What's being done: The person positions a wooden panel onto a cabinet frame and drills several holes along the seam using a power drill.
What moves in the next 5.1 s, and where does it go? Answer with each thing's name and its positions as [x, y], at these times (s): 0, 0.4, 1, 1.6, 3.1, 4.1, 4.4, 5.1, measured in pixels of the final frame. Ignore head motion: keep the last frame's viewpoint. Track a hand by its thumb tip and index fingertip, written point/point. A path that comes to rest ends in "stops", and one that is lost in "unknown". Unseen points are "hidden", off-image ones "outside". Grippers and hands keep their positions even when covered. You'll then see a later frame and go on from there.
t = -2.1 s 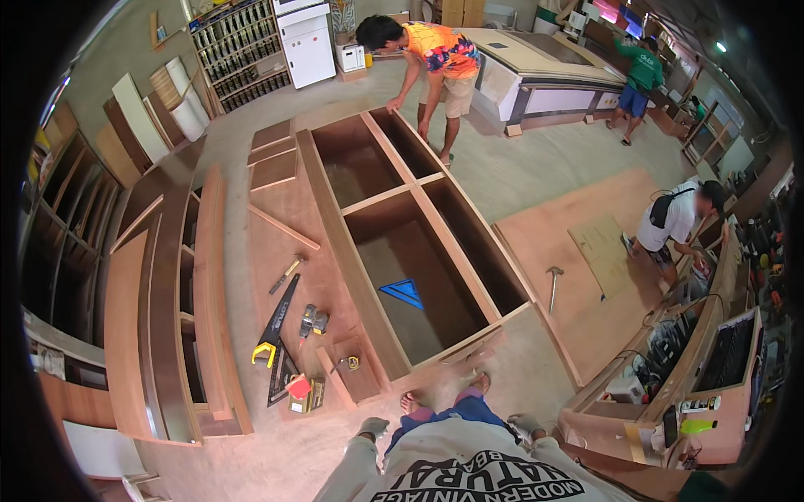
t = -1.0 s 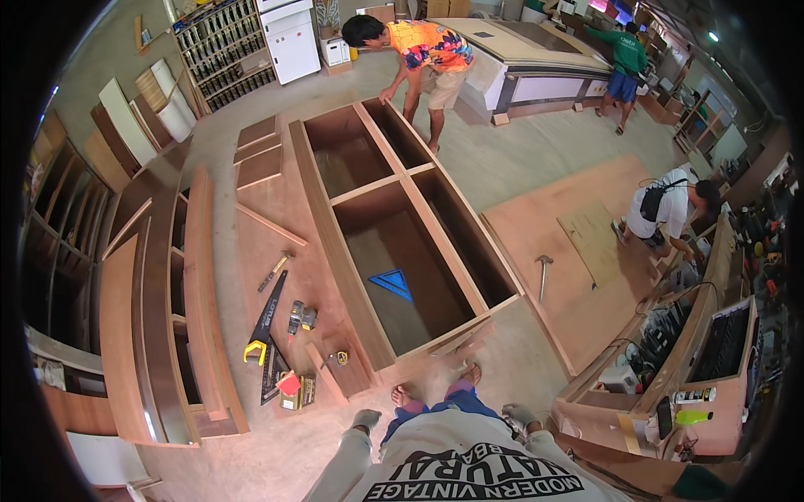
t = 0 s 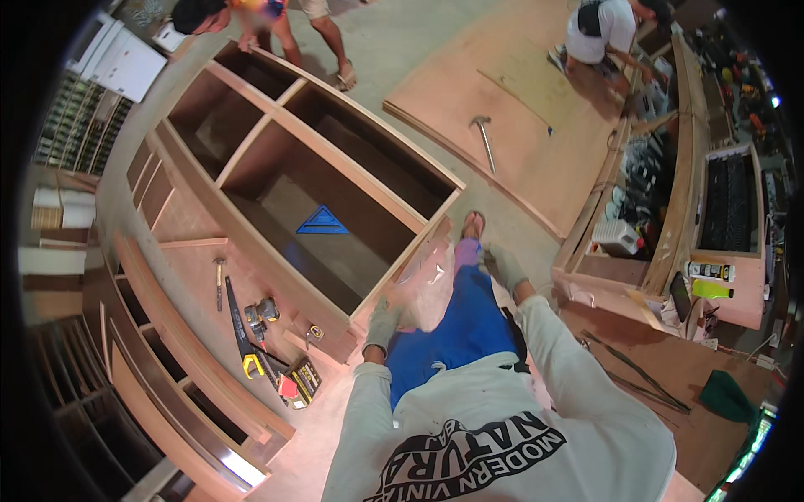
plywood cabinet frame: [295, 182] [314, 181] [328, 184] [323, 185] [337, 120] [288, 150] [281, 163] [277, 198]
dark wood strip: [411, 260] hidden hidden [541, 200] hidden hidden hidden [549, 195]
left hand: [402, 307]/[385, 298] [416, 260]/[395, 248] [410, 259]/[400, 262] [409, 257]/[399, 261] [446, 132]/[430, 154] [387, 232]/[379, 236] [375, 255]/[376, 255] [372, 301]/[375, 294]
right hand: [487, 244]/[482, 249] [433, 240]/[431, 238] [443, 250]/[442, 251] [542, 220]/[542, 222] [492, 95]/[474, 102] [442, 96]/[456, 112] [432, 124]/[449, 141] [407, 163]/[416, 166]

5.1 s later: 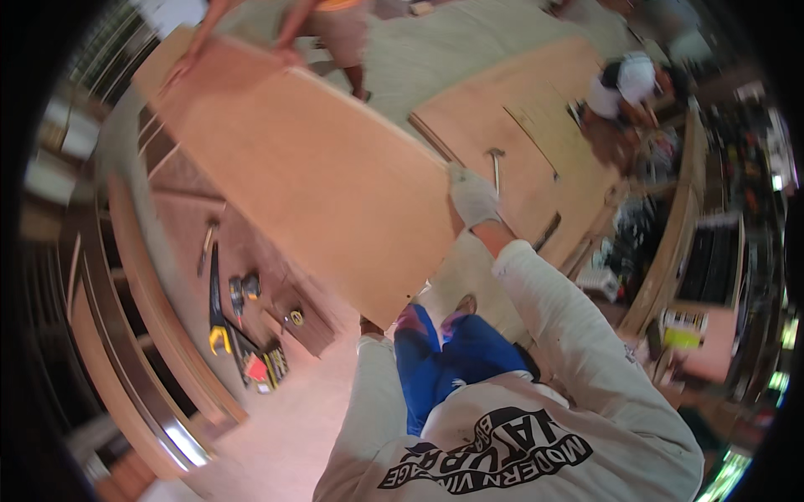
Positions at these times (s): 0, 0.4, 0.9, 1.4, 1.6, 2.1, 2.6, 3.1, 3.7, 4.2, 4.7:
plywood cabinet frame: [314, 169] [294, 179] [299, 179] [280, 193] [292, 160] [287, 133] [291, 141] [308, 144] [280, 138] [292, 139] [297, 158]
left hand: [378, 293]/[381, 288] [374, 299]/[377, 296] [310, 289]/[302, 278] [318, 252]/[277, 264] [335, 243]/[296, 240] [365, 247]/[319, 241] [324, 265]/[290, 270] [317, 279]/[306, 288] [324, 308]/[325, 307] [338, 283]/[358, 274] [317, 293]/[336, 282]
right hand: [457, 171]/[459, 177] [462, 187]/[466, 200] [487, 194]/[482, 193] [396, 293]/[373, 293] [432, 249]/[415, 236] [471, 186]/[480, 171] [457, 205]/[459, 199] [457, 215]/[456, 195] [456, 219]/[449, 201] [474, 190]/[473, 209] [468, 223]/[466, 222]

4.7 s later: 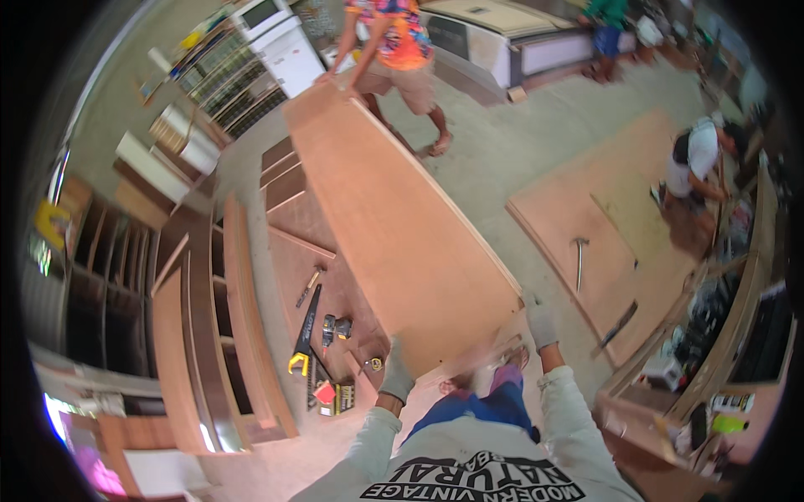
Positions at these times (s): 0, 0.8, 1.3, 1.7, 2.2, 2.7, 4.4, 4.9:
gray and yellow cordless drill: [329, 329] [329, 329] [329, 329] [329, 329] [329, 329] [329, 329] [439, 231] [417, 237]
left hand: [394, 334]/[412, 329] [487, 258]/[453, 238] [493, 255]/[463, 232] [497, 279]/[472, 256] [381, 386]/[372, 388] [342, 333]/[324, 327] [414, 249]/[408, 236] [382, 256]/[380, 230]
right hand: [527, 293]/[528, 293] [548, 362]/[541, 370] [563, 344]/[555, 352] [557, 328]/[556, 335] [399, 315]/[399, 286] [385, 293]/[373, 262] [599, 412]/[600, 408] [623, 335]/[620, 332]

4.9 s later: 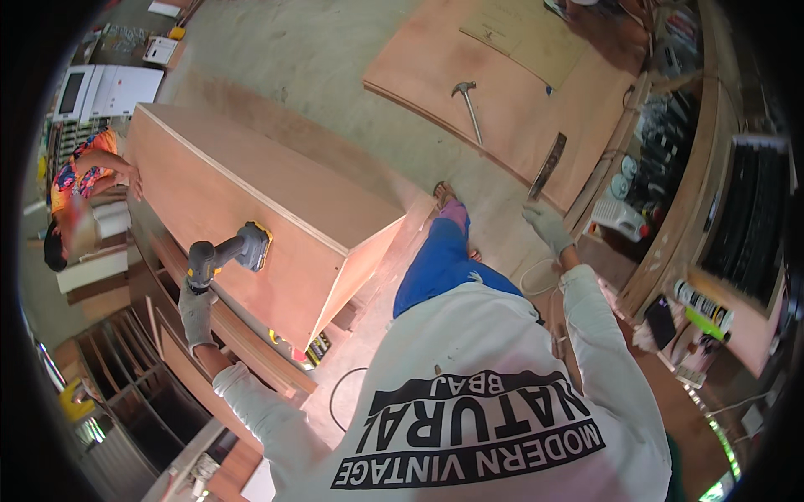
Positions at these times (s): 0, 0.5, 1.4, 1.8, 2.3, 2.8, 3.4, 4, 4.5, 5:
left hand: [211, 294]/[200, 272] [78, 217]/[59, 165] [539, 98]/[451, 27] [752, 289]/[764, 246] [336, 236]/[295, 245] [347, 234]/[311, 232] [279, 194]/[255, 188] [217, 139]/[201, 145] [182, 131]/[171, 137] [160, 106]/[152, 110]
right hand: [527, 215]/[526, 208] outside outside outside [508, 35]/[493, 33] [611, 170]/[614, 176] [496, 87]/[494, 91] [427, 48]/[428, 51] [350, 1]/outside [278, 2]/[281, 3]

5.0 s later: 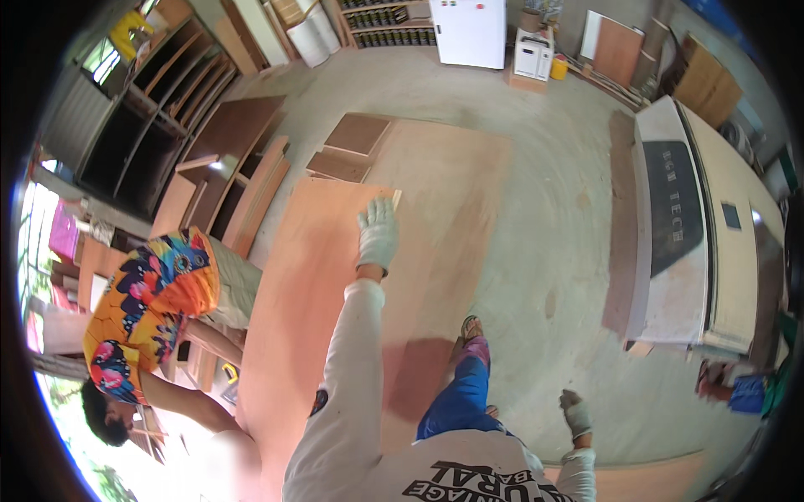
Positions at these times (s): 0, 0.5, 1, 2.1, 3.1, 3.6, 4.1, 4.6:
left hand: [393, 224]/[385, 202] [409, 173]/[389, 154] [354, 308]/[325, 313] [330, 393]/[308, 392] [311, 471]/[286, 466] outside outside outside
right hand: [561, 398]/[563, 391] [580, 357]/[579, 354] [582, 254]/[583, 262] [366, 275]/[330, 270] [328, 397]/[297, 394] [324, 424]/[292, 405] outside outside

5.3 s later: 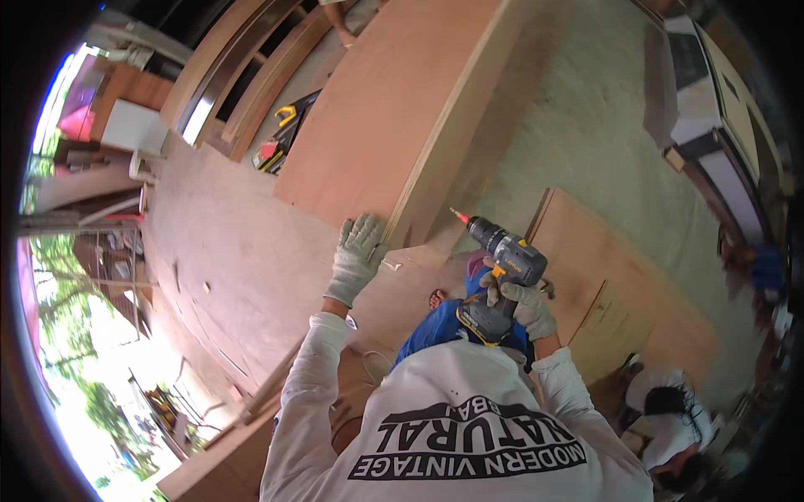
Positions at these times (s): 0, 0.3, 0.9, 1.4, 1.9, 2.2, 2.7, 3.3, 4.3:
gray and yellow cordless drill: [502, 274] [468, 302] [446, 292] [442, 292] [442, 289] stops
left hand: [384, 248]/[383, 224] [387, 186]/[380, 148] [401, 189]/[409, 149] [402, 192]/[411, 148] [402, 192]/[411, 149] [400, 192]/[411, 149] [402, 192]/[410, 149] [398, 192]/[408, 151] [402, 187]/[408, 147]
right hand: [503, 289]/[491, 260] [470, 319]/[460, 293] [448, 306]/[436, 285] [447, 302]/[430, 283] [447, 301]/[432, 281] [447, 298]/[429, 279] [439, 302]/[432, 283] [442, 300]/[434, 281] [438, 295]/[435, 281]

